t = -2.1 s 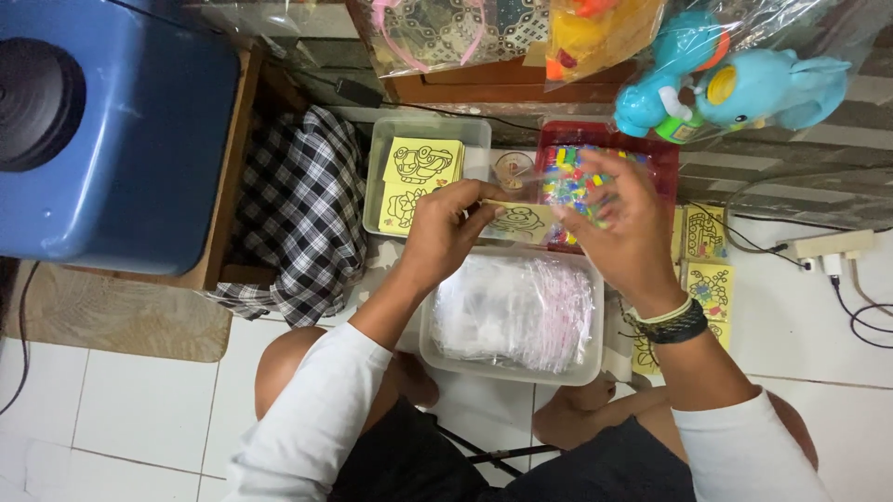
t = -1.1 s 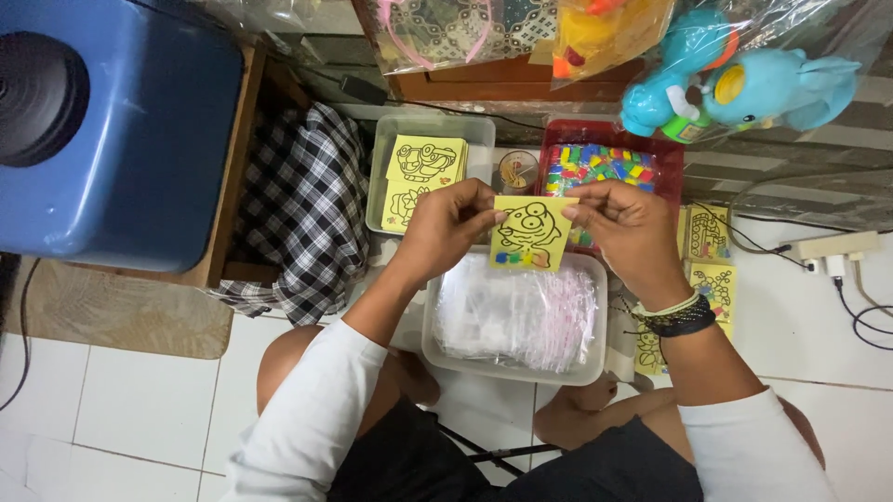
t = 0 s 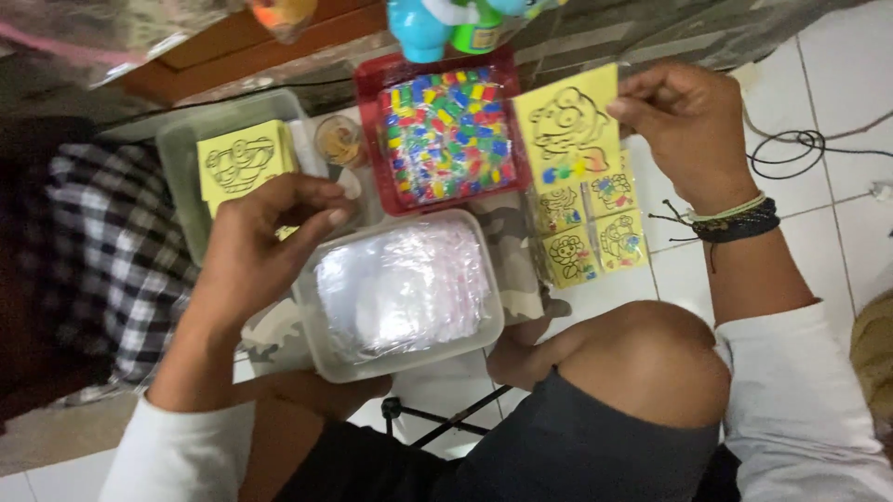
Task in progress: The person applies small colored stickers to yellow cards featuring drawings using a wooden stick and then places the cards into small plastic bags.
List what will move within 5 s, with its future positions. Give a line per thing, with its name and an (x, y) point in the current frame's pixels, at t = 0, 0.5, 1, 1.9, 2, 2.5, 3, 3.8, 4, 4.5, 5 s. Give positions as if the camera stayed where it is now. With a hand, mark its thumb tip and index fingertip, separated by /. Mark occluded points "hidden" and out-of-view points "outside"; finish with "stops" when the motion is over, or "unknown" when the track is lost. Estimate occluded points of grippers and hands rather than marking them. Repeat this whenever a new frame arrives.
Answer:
bagged yellow fish card: (569, 128) (619, 244) (636, 240) (597, 269) stops
small clear plastic bag: hidden hidden hidden hidden hidden (442, 246) (420, 254) (342, 209) (317, 194) (363, 239) (112, 150)
left hand: (341, 221)/(335, 192) (337, 220)/(333, 201) (337, 221)/(333, 201) (312, 265)/(315, 243) (306, 266)/(308, 243) (312, 272)/(313, 254) (401, 268)/(403, 237) (325, 238)/(330, 223) (316, 238)/(314, 222) (368, 269)/(358, 244) (145, 215)/(119, 196)
right hand: (616, 110)/(623, 98) (592, 183)/(593, 178) (585, 187)/(588, 180) (460, 254)/(475, 241) (457, 232)/(481, 229) (452, 237)/(457, 231) (438, 255)/(428, 248) (437, 300)/(439, 281) (413, 286)/(410, 272) (373, 273)/(375, 257) (289, 207)/(278, 202)

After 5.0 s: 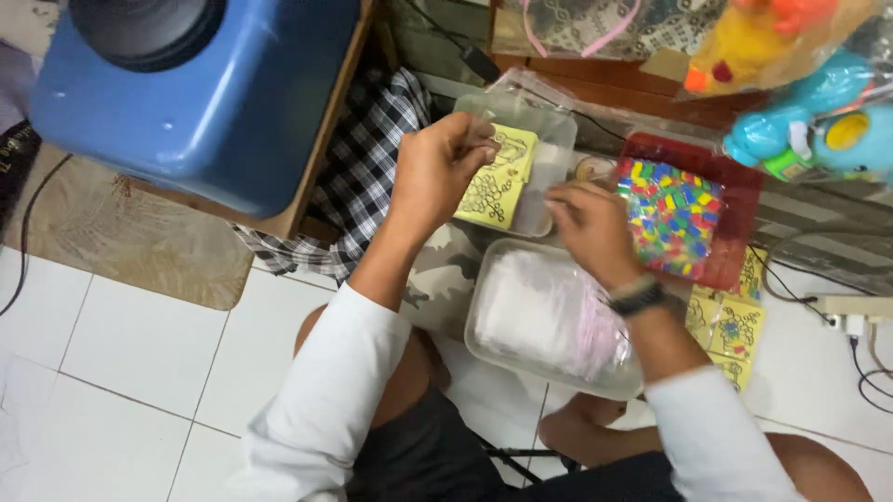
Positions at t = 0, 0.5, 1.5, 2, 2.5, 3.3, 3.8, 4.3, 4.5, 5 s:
yellow car card: (511, 148) (504, 143) (680, 213) (718, 203) (717, 217) (619, 268) (609, 207) (610, 195) stops
small clear plastic bag: (519, 109) (477, 89) (578, 188) (634, 239) (650, 253) (644, 250) (640, 181) (644, 164) stops
strip of colored stickers: hidden hidden hidden hidden hidden hidden hidden hidden (655, 231) (728, 222)
left hand: (494, 158)/(494, 138) (454, 139)/(452, 114) (540, 199)/(544, 182) (615, 246)/(627, 225) (627, 252)/(636, 233) (631, 269)/(637, 244) (588, 216)/(591, 210) (586, 201)/(583, 205) (595, 204)/(584, 205) (598, 205)/(591, 202)
right hand: (546, 204)/(542, 197) (507, 170)/(512, 163) (731, 228)/(744, 225) (768, 222)/(762, 230) (771, 233)/(790, 202) (666, 261)/(665, 255) (722, 232)/(726, 221) (659, 227)/(658, 225) (650, 243)/(651, 233) (742, 235)/(755, 207)

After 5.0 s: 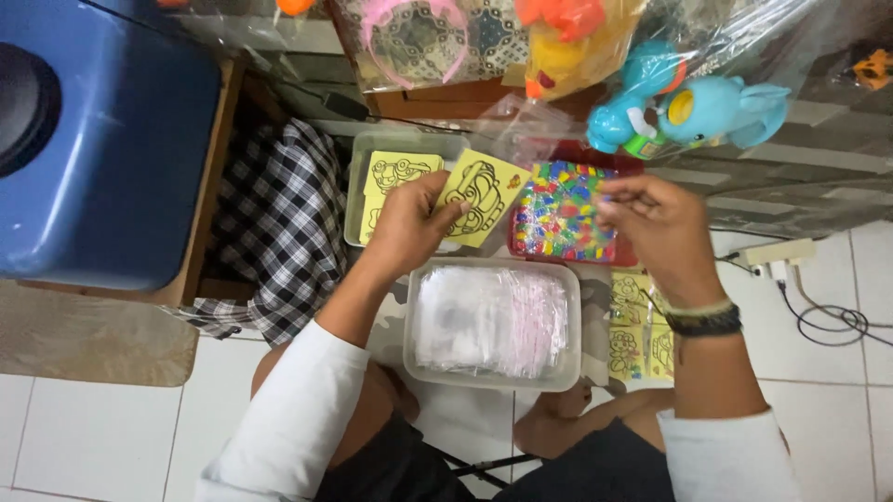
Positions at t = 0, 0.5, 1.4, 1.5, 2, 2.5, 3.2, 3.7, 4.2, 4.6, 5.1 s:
yellow car card: (477, 197) (516, 224) (503, 216) (485, 205) (433, 178) (443, 188) (411, 161) (417, 161) (440, 176) (489, 208) (508, 223)
small clear plastic bag: (498, 165) (541, 203) (526, 182) (506, 168) (451, 144) (462, 160) (416, 129) (425, 129) (452, 146) (513, 188) (529, 199)
strip of colored stickers: (586, 199) (601, 181) (564, 185) (531, 178) (468, 160) (471, 194) (427, 184) (427, 187) (447, 198) (490, 224) (517, 246)
thin wooden stick: hidden hidden hidden hidden hidden hidden hidden hidden (545, 174) (559, 179) (537, 206)
left hand: (467, 208)/(462, 206) (497, 238)/(502, 226) (493, 234)/(499, 218) (475, 221)/(477, 213) (420, 193)/(424, 176) (431, 203)/(435, 188) (398, 178)/(399, 161) (406, 178)/(405, 160) (422, 194)/(422, 179) (465, 223)/(477, 209) (491, 235)/(499, 222)
right hand: (598, 208)/(604, 181) (628, 185)/(627, 179) (618, 160)/(597, 155) (640, 146)/(626, 139) (537, 130)/(535, 111) (486, 190)/(488, 187) (513, 176)/(509, 172) (495, 182)/(497, 173) (569, 162)/(606, 128) (577, 171)/(592, 168) (540, 194)/(540, 191)

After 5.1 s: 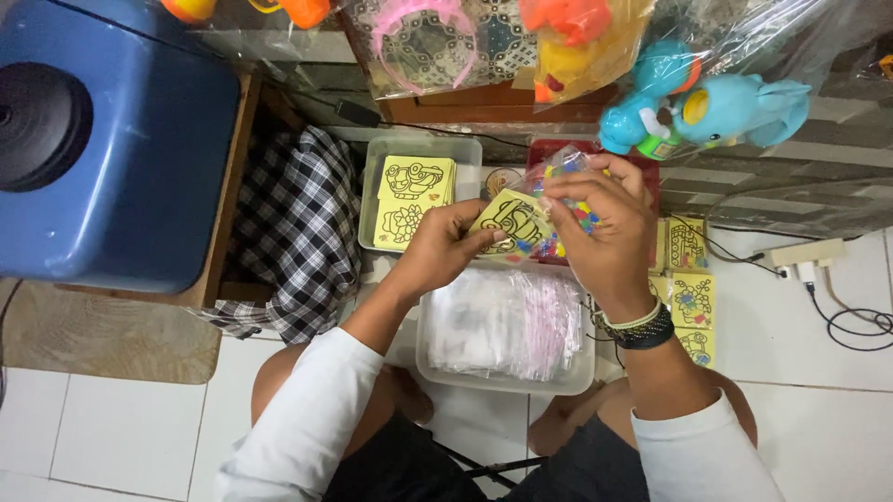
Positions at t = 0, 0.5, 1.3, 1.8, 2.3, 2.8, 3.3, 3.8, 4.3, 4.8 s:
yellow car card: (513, 226) (514, 223) (500, 236) (504, 227) (501, 241) (507, 229) (508, 221) (499, 241) (510, 243) (536, 240)
small clear plastic bag: (534, 202) (534, 199) (507, 209) (508, 203) (510, 208) (514, 203) (511, 216) (501, 238) (510, 242) (536, 239)
strip of colored stickers: (522, 248) (528, 248) hidden hidden hidden hidden hidden (515, 254) (527, 263) (558, 262)
left hand: (497, 238)/(505, 225) (501, 238)/(504, 228) (481, 202)/(485, 192) (493, 218)/(488, 199) (493, 221)/(488, 199) (510, 235)/(488, 160) (493, 221)/(501, 214) (489, 228)/(491, 220) (486, 235)/(488, 214) (513, 226)/(508, 208)
right hand: (545, 197)/(544, 195) (560, 203)/(559, 196) (539, 204)/(533, 215) (529, 219)/(533, 216) (531, 218)/(529, 222) (551, 204)/(549, 226) (543, 212)/(559, 178) (533, 233)/(532, 219) (541, 224)/(549, 200) (570, 231)/(582, 208)

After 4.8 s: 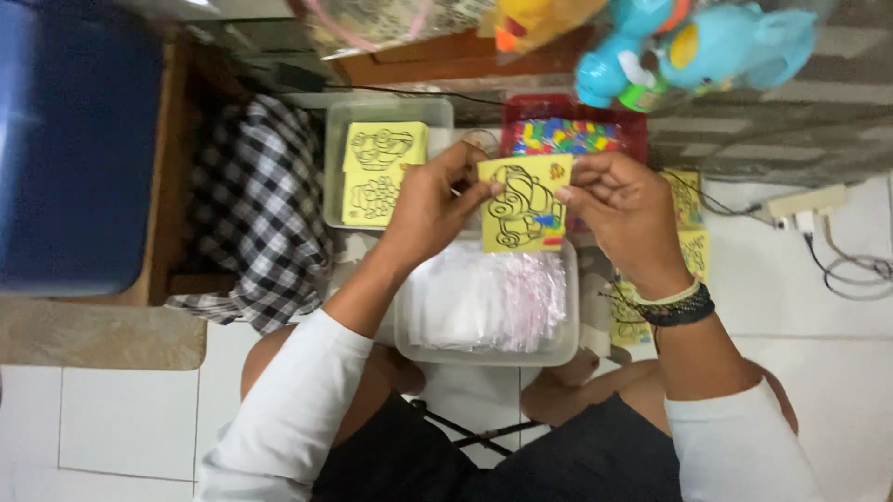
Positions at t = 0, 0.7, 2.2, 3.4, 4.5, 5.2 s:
yellow car card: (523, 204) (737, 175) (681, 180) (684, 198) stops
small clear plastic bag: (523, 202) (737, 174) (681, 179) (684, 198) stops
strip of colored stickers: (548, 226) (765, 206) hidden hidden hidden hidden
small clear plastic bag: hidden hidden hidden (485, 260) (503, 259) (497, 241)
left hand: (496, 190)/(490, 170) (495, 189)/(494, 166) (449, 197)/(447, 182) (481, 291)/(492, 262) (467, 291)/(470, 275) (480, 260)/(487, 256)
right hand: (560, 192)/(572, 165) (788, 172)/(807, 156) (673, 202)/(684, 180) (767, 157)/(770, 134) (535, 240)/(530, 230) (526, 249)/(531, 219)

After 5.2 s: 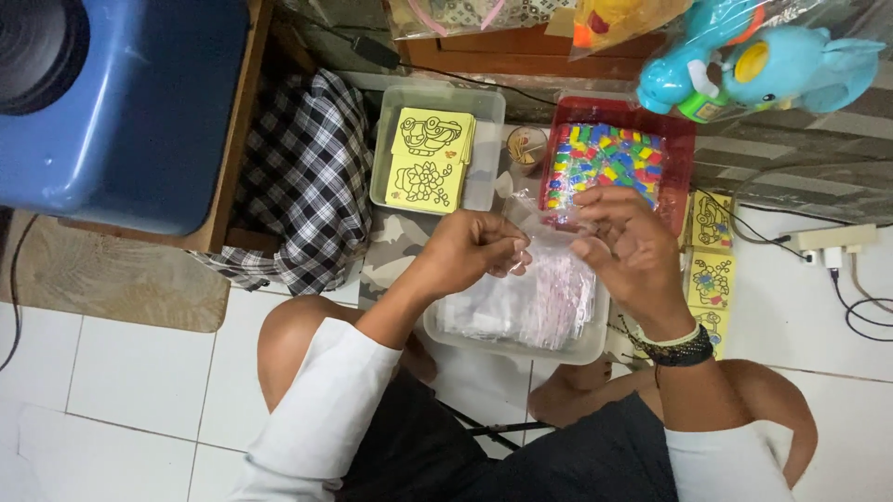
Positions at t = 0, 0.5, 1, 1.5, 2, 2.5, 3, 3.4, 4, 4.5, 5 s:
small clear plastic bag: (541, 230) (534, 231) (394, 115) (372, 106) (367, 101) (377, 102) (378, 101) (374, 100) (428, 149) (522, 212) (511, 250)
yellow car card: (433, 134) (433, 134) (433, 134) (433, 134) (433, 134) (428, 121) (422, 121) (434, 124) (524, 189) (620, 149) (588, 181)
left hand: (520, 247)/(526, 245) (517, 248)/(520, 246) (390, 148)/(391, 145) (354, 141)/(357, 136) (346, 140)/(350, 136) (355, 140)/(357, 136) (357, 144)/(359, 139) (354, 141)/(357, 136) (404, 161)/(406, 158) (508, 210)/(506, 211) (521, 227)/(524, 225)
right hand: (572, 239)/(581, 211) (551, 250)/(556, 244) (479, 179)/(472, 171) (461, 149)/(464, 153) (450, 152)/(456, 149) (443, 149)/(459, 132) (438, 158)/(454, 137) (453, 174)/(453, 137) (560, 190)/(562, 183) (664, 168)/(689, 168) (643, 178)/(652, 168)

